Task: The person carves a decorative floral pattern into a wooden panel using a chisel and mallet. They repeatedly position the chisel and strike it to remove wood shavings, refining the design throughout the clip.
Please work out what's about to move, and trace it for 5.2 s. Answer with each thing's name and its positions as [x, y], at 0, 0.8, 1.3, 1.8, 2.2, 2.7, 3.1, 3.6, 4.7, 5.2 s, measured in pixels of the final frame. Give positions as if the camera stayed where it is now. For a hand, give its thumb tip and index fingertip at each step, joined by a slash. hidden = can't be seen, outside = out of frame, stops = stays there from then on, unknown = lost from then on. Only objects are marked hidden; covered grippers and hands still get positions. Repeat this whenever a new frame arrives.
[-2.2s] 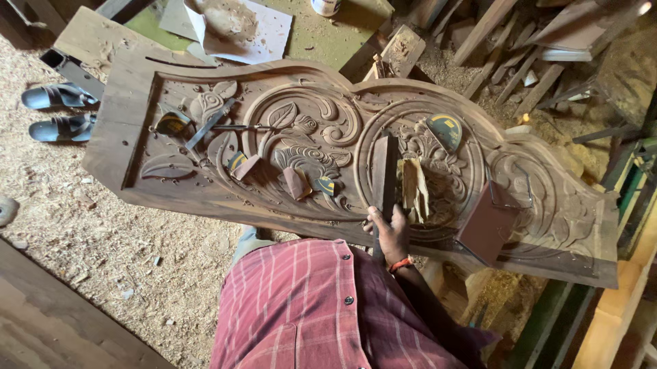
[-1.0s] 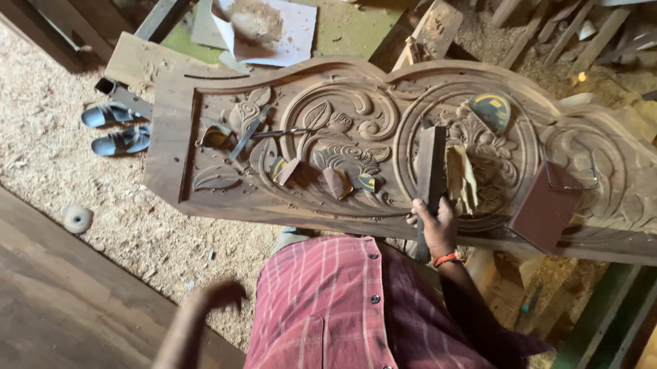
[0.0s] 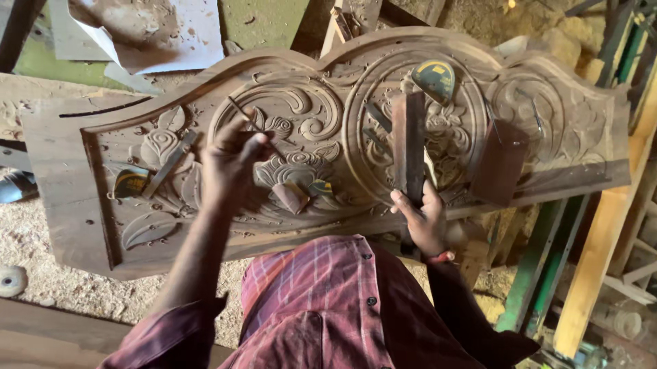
dark wooden bar mallet: [411, 164] [387, 123] [290, 111] [285, 109] [304, 98] [291, 75] [327, 81] hidden [369, 92] [405, 111]
thin metal chisel: [255, 127] [281, 145] hidden hidden hidden [279, 116] [292, 119] [292, 105] [314, 108] [328, 114]
left hand: [260, 138]/[254, 118] [285, 143]/[276, 140] [291, 141]/[281, 139] [288, 134]/[278, 129] [288, 124]/[280, 116] [287, 118]/[280, 114] [290, 109]/[286, 105] [301, 109]/[294, 109] [322, 114]/[317, 110] [327, 129]/[329, 119]
right hand: [396, 192]/[400, 184] [384, 170]/[387, 149] [282, 117]/[264, 108] [293, 101]/[263, 96] [308, 94]/[275, 82] [315, 86]/[288, 55] [341, 96]/[315, 59] [342, 80]/[332, 46] [382, 112]/[380, 61] [395, 150]/[408, 121]

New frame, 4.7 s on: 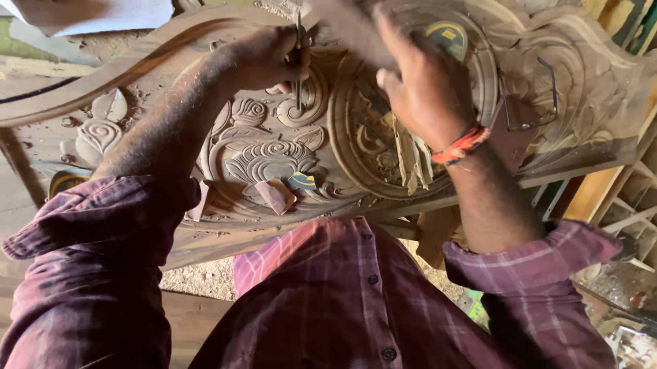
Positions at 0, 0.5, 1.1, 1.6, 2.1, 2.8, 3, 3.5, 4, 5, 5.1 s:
dark wooden bar mallet: [375, 49] [416, 75] [382, 175] [395, 170] [403, 170] [404, 168] [401, 169] [404, 168] [399, 171] stops
thin metal chisel: [299, 62] [317, 70] [253, 72] [223, 145] [255, 169] [257, 196] [260, 192] [264, 181] [251, 157] [302, 214] [302, 213]
left hand: [309, 71]/[302, 64] [316, 90]/[317, 76] [265, 82]/[266, 66] [224, 140]/[228, 132] [260, 177]/[267, 169] [260, 205]/[267, 185] [262, 202]/[268, 182] [268, 193]/[268, 177] [256, 177]/[255, 158] [300, 224]/[303, 212] [298, 224]/[302, 211]
right hand: [389, 77]/[392, 5] [402, 126]/[417, 86] [377, 204]/[382, 188] [385, 197]/[396, 183] [389, 197]/[401, 185] [388, 195]/[401, 187] [385, 196]/[395, 186] [387, 197]/[395, 193] [381, 200]/[391, 196] stops

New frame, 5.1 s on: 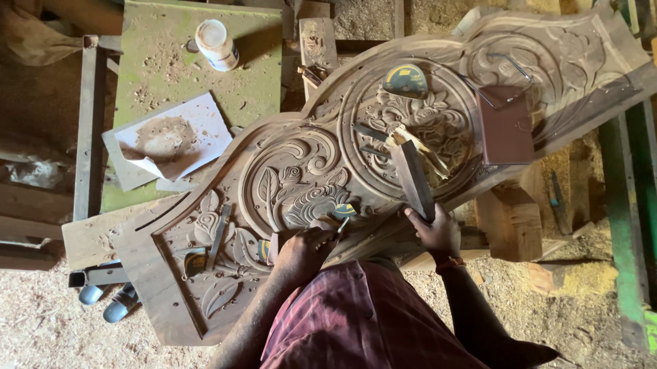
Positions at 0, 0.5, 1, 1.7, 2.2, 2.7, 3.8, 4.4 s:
dark wooden bar mallet: [417, 187] [415, 186] [416, 185] [413, 195] [416, 197] [418, 201] [417, 185] [322, 108]
thin metal chisel: [334, 236] [323, 236] [317, 233] [331, 199] [326, 182] [274, 137] [271, 147] [284, 147]
left hand: [332, 245]/[334, 235] [323, 244]/[324, 235] [320, 242]/[319, 233] [334, 200]/[332, 195] [332, 181]/[331, 177] [276, 138]/[276, 135] [271, 152]/[271, 143] [284, 148]/[284, 145]
right hand: [407, 212]/[420, 212] [407, 211]/[419, 211] [407, 211]/[420, 210] [407, 218]/[421, 213] [411, 220]/[428, 200] [415, 221]/[431, 209] [414, 210]/[419, 207] [317, 132]/[322, 115]

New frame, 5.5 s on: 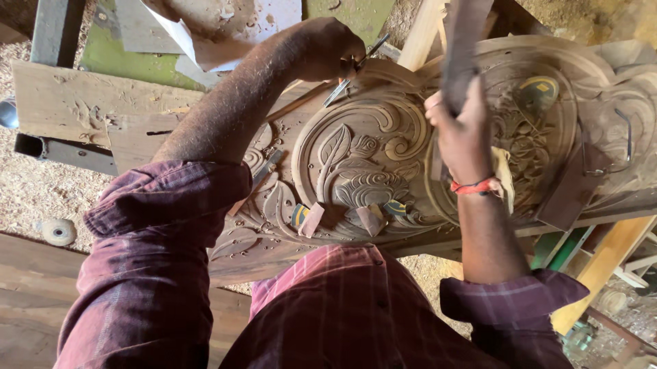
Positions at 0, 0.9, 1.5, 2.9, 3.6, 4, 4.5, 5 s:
dark wooden bar mallet: [458, 72] [446, 73] [413, 81] [407, 70] [401, 64] [399, 61] [435, 40] [425, 36]
thin metal chisel: [356, 69] [354, 71] [352, 71] [337, 70] [332, 67] [330, 65] [328, 60] [324, 62]
left hand: [353, 75]/[354, 70] [352, 75]/[352, 70] [349, 75]/[351, 72] [339, 71]/[335, 67] [330, 67]/[328, 65] [327, 65]/[326, 63] [326, 58]/[324, 59] [324, 60]/[322, 63]
right hand: [441, 97]/[454, 74] [428, 107]/[446, 73] [410, 117]/[433, 79] [411, 108]/[420, 65] [408, 105]/[414, 58] [405, 101]/[413, 52] [418, 75]/[427, 51] [413, 74]/[431, 47]

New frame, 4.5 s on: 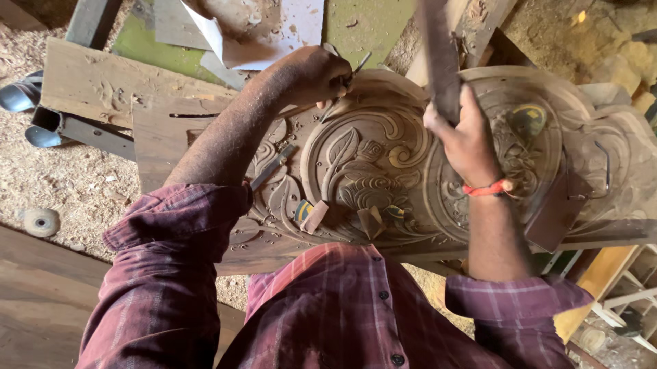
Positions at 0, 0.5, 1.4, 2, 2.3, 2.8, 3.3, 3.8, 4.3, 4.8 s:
dark wooden bar mallet: [443, 82] [435, 78] [414, 81] [397, 84] [424, 65] [399, 74] [439, 54] [388, 75] [401, 65] [431, 38]
thin metal chisel: [346, 86] [343, 87] [339, 91] [336, 89] [335, 90] [331, 91] [331, 89] [330, 92] stops
left hand: [345, 84]/[342, 84] [343, 85]/[341, 88] [334, 92]/[332, 89] [331, 92]/[330, 88] [332, 89]/[330, 90] [328, 88]/[329, 87] [331, 86]/[328, 88] [328, 92]/[325, 90] [330, 90]/[330, 87] [327, 95]/[324, 91]
right hand: [426, 110]/[435, 91] [421, 109]/[438, 88] [413, 118]/[423, 79] [409, 121]/[419, 74] [413, 101]/[429, 74] [413, 116]/[420, 66] [417, 94]/[429, 66] [406, 113]/[409, 59] [410, 108]/[417, 49] [422, 80]/[434, 49]

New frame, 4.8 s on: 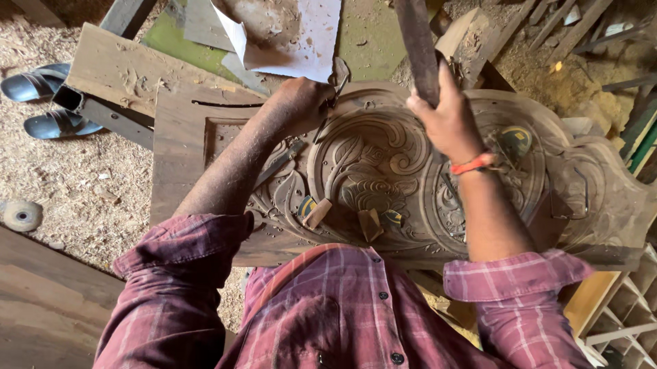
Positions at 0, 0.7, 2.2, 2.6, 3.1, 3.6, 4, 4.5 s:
dark wooden bar mallet: [423, 67] [416, 70] [405, 54] [383, 72] [363, 84] [369, 57] [360, 51] [348, 88]
thin metal chisel: [327, 109] [328, 111] [321, 109] [319, 110] [314, 112] [311, 115] [308, 112] [309, 118]
left hand: [327, 109]/[324, 105] [324, 108]/[325, 107] [323, 107]/[314, 108] [324, 107]/[314, 107] [312, 108]/[310, 105] [310, 109]/[306, 107] [308, 105]/[302, 107] [309, 112]/[304, 108]
right hand: [414, 101]/[425, 77] [408, 105]/[418, 63] [404, 91]/[419, 40] [381, 102]/[400, 46] [388, 120]/[378, 62] [380, 97]/[387, 34] [384, 97]/[393, 36] [372, 123]/[352, 61]

